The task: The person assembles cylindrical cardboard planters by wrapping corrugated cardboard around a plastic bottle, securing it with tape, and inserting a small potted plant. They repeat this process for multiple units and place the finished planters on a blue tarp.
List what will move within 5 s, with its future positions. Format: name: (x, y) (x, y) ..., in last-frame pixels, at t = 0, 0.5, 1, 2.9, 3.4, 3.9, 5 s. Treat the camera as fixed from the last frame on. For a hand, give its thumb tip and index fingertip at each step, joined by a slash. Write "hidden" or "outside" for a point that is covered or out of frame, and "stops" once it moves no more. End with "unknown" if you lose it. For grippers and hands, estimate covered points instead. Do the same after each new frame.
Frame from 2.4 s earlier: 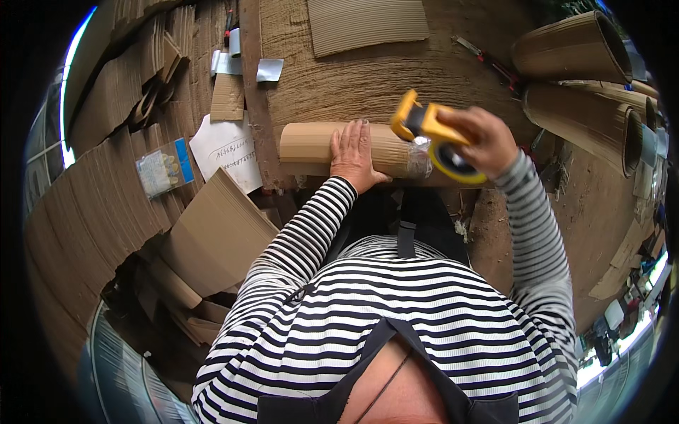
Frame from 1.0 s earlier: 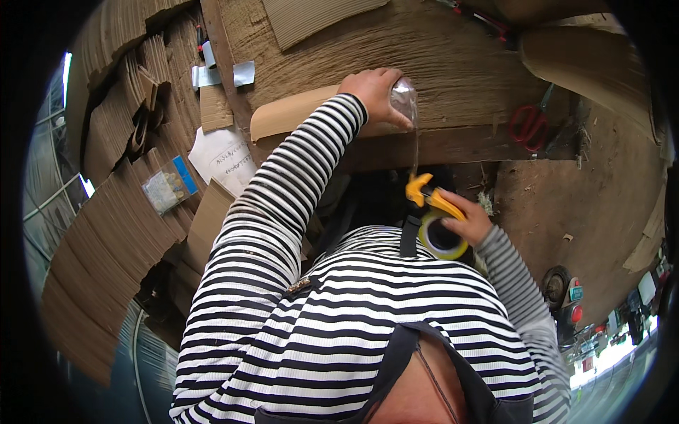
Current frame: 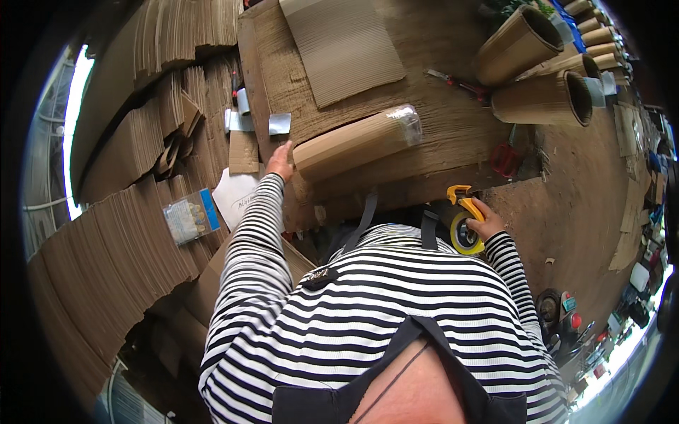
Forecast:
rolled cardboard planter tube: (356, 143) (389, 121) (432, 129) (429, 175) (415, 178) (391, 177) (379, 178)
yellow tape dispenser: (465, 220) (485, 199) (497, 194) (490, 180) (488, 200) (461, 187) (444, 187)
left hand: (290, 163)/(289, 142) (340, 97)/(348, 62) (418, 101)/(423, 89) (409, 209)/(400, 184) (385, 211)/(382, 200) (376, 217)/(359, 188) (358, 231)/(347, 197)
right hand: (467, 222)/(474, 199) (485, 202)/(492, 177) (499, 200)/(507, 172) (497, 180)/(477, 150) (496, 201)/(476, 177) (465, 184)/(439, 166) (444, 177)/(418, 174)

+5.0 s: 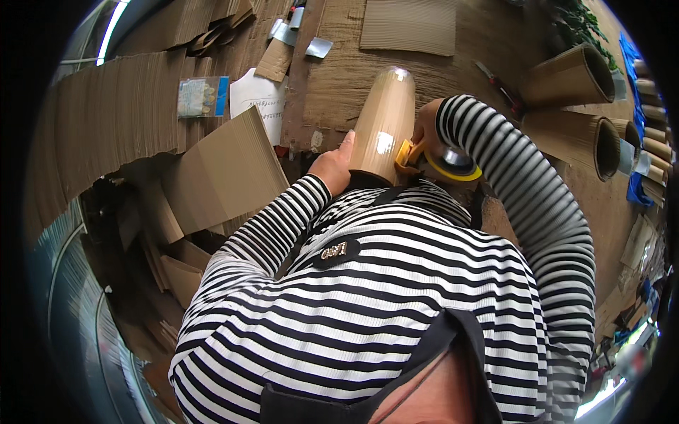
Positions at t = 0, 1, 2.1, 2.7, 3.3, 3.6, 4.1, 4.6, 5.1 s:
rolled cardboard planter tube: (383, 127) (381, 109) (367, 83) (393, 83) (367, 84) (356, 84) (360, 51) (360, 51) (366, 60)
yellow tape dispenser: (438, 161) (456, 139) (450, 95) (460, 122) stops
white paper label: (318, 48) (318, 48) (318, 48) (318, 48) (328, 51) (331, 53) (312, 6) (435, 30) (469, 86)
left hand: (341, 164)/(346, 130) (336, 129)/(344, 107) (335, 71)/(334, 69) (354, 79)/(359, 55) (332, 56)/(313, 53) (334, 60)/(314, 58) (304, 17)/(305, 16) (327, 39)/(316, 23) (325, 51)/(326, 35)
right hand: (443, 152)/(420, 140) (463, 139)/(437, 115) (455, 98)/(467, 83) (457, 90)/(471, 73) (375, 71)/(369, 38) (355, 73)/(361, 41) (371, 34)/outside (443, 48)/(446, 38) (473, 98)/(472, 87)

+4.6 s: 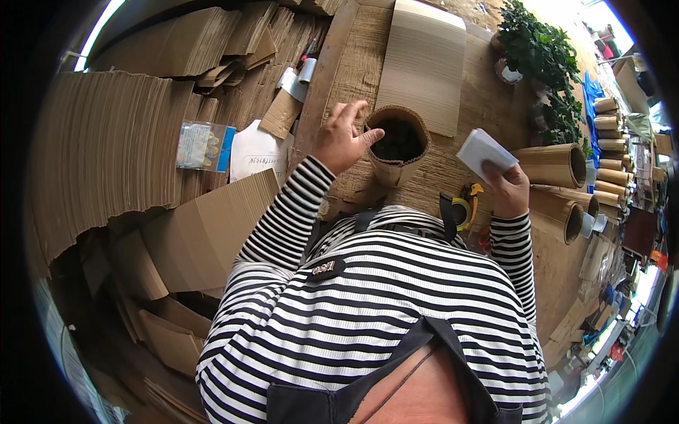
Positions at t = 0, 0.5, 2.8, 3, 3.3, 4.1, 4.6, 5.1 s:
rolled cardboard planter tube: (397, 144) (410, 157) (368, 165) (369, 169) (356, 152) (508, 227) (552, 282) (566, 243)
white paper label: (486, 155) (489, 189) hidden (352, 132) (360, 117) (572, 240) (588, 300) (585, 264)
left hand: (380, 130)/(367, 106) (379, 144)/(376, 123) (352, 155)/(367, 131) (353, 153)/(361, 128) (347, 144)/(348, 120) (353, 133)/(351, 108) (387, 168)/(399, 148) (421, 190)/(441, 180)
right hand: (483, 166)/(483, 153) (487, 196)/(486, 186) (365, 141)/(371, 134) (364, 138)/(372, 131) (378, 193)/(376, 177) (515, 273)/(521, 276) (566, 286)/(566, 297) (565, 251)/(565, 260)

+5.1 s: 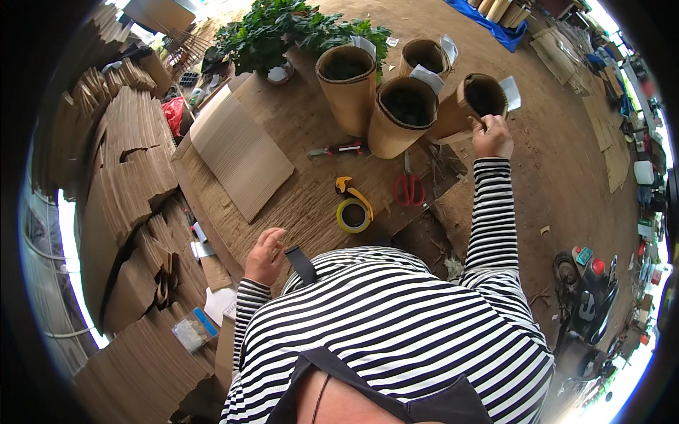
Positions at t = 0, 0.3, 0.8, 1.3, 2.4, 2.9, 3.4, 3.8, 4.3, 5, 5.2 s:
rolled cardboard planter tube: (470, 107) (469, 107) (458, 106) (453, 117) (489, 98) (545, 103) (579, 109) (595, 151) (579, 82) (550, 22) outside
rolled cardboard planter tube: (347, 88) (347, 88) (347, 88) (347, 88) (363, 85) (350, 89) (348, 95) (390, 58) outside outside outside
rolled cardboard planter tube: (403, 116) (403, 116) (403, 116) (403, 114) (413, 123) (461, 104) (560, 127) (571, 151) (575, 116) (528, 15) outside
rolled cardboard planter tube: (423, 60) (423, 60) (423, 60) (418, 60) (428, 67) (458, 60) (544, 92) (570, 128) (573, 107) (526, 8) outside
white paper label: (510, 93) (507, 95) (497, 86) (491, 85) (507, 90) (543, 82) (592, 105) (607, 152) (605, 138) (559, 22) outside
left hand: (282, 251)/(283, 232) (285, 253)/(288, 235) (298, 249)/(302, 231) (368, 118)/(365, 94) (360, 97)/(354, 92) (346, 96)/(338, 86) (336, 105)/(330, 100) (382, 57)/(376, 50) outside outside outside
right hand: (470, 117)/(483, 122) (464, 116)/(476, 122) (457, 110)/(467, 90) (432, 94)/(438, 72) (454, 90)/(447, 77) (490, 79)/(483, 66) (564, 112)/(561, 110) (585, 146)/(583, 142) (581, 122)/(583, 122) (539, 20)/(538, 17) outside

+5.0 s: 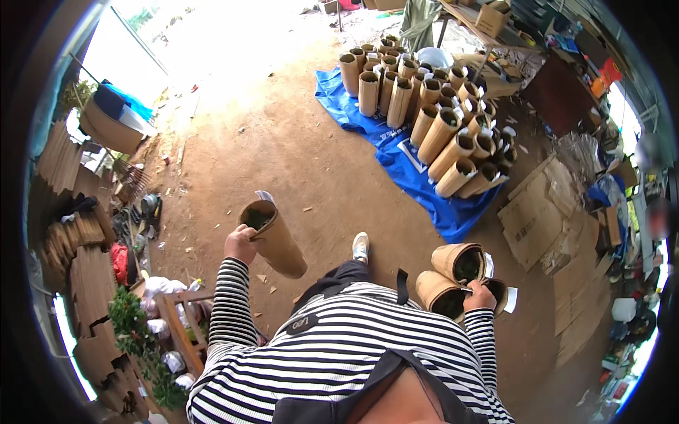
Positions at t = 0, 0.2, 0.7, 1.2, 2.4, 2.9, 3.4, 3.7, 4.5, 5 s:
rolled cardboard planter tube: (491, 297) (486, 219) (399, 89) (345, 34) (378, 36) (386, 64) (385, 52) (385, 52) (385, 52) hidden
rolled cardboard planter tube: (273, 237) (281, 179) (253, 93) (239, 80) (302, 26) (316, 31) (351, 43) (365, 51) (368, 50) hidden
rolled cardboard planter tube: (442, 296) (434, 225) (367, 114) (323, 57) (358, 41) (376, 60) (374, 50) (374, 50) (374, 50) hidden
rolled cardboard planter tube: (458, 262) (448, 192) (364, 88) (319, 42) (367, 32) (390, 55) (391, 52) (391, 52) (391, 52) hidden
white paper label: (511, 300) (507, 220) (411, 79) (353, 25) (385, 33) (399, 62) (386, 40) (386, 40) hidden hidden
left hand: (261, 240)/(256, 236) (274, 193)/(271, 188) (243, 110)/(237, 109) (235, 92)/(230, 92) (290, 32)/(291, 30) (305, 36)/(307, 35) (342, 48)/(343, 47) (356, 55)/(358, 56) (328, 46)/(328, 48) (331, 52)/(333, 52)
right hand: (469, 292)/(470, 288) (463, 216)/(463, 212) (379, 97)/(376, 96) (332, 42)/(329, 42) (368, 36)/(369, 37) (390, 58)/(393, 60) (373, 43)/(384, 40) (331, 38)/(334, 38) (264, 74)/(265, 83) (267, 105)/(266, 114)

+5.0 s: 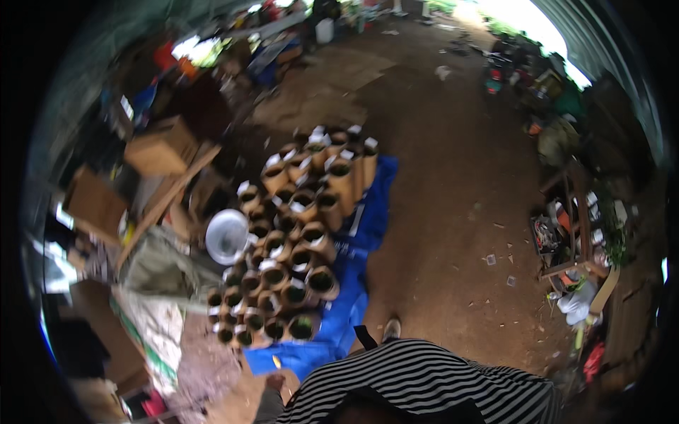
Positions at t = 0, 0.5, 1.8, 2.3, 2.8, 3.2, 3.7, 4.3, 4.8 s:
left hand: (287, 375)/(285, 373) (351, 252)/(348, 251) (454, 139)/(452, 140) (507, 118)/(505, 119) (518, 115)/(518, 117) (545, 119)/(544, 121) (563, 135)/(563, 137) (587, 161)/(587, 164) (597, 186)/(596, 190)
right hand: (443, 351)/(447, 347) (461, 271)/(462, 266) (529, 177)/(528, 180) (534, 190)/(532, 193) (574, 167)/(577, 172) (570, 174)/(573, 180) (583, 199)/(582, 203) (579, 193)/(574, 198) (580, 188)/(578, 193)

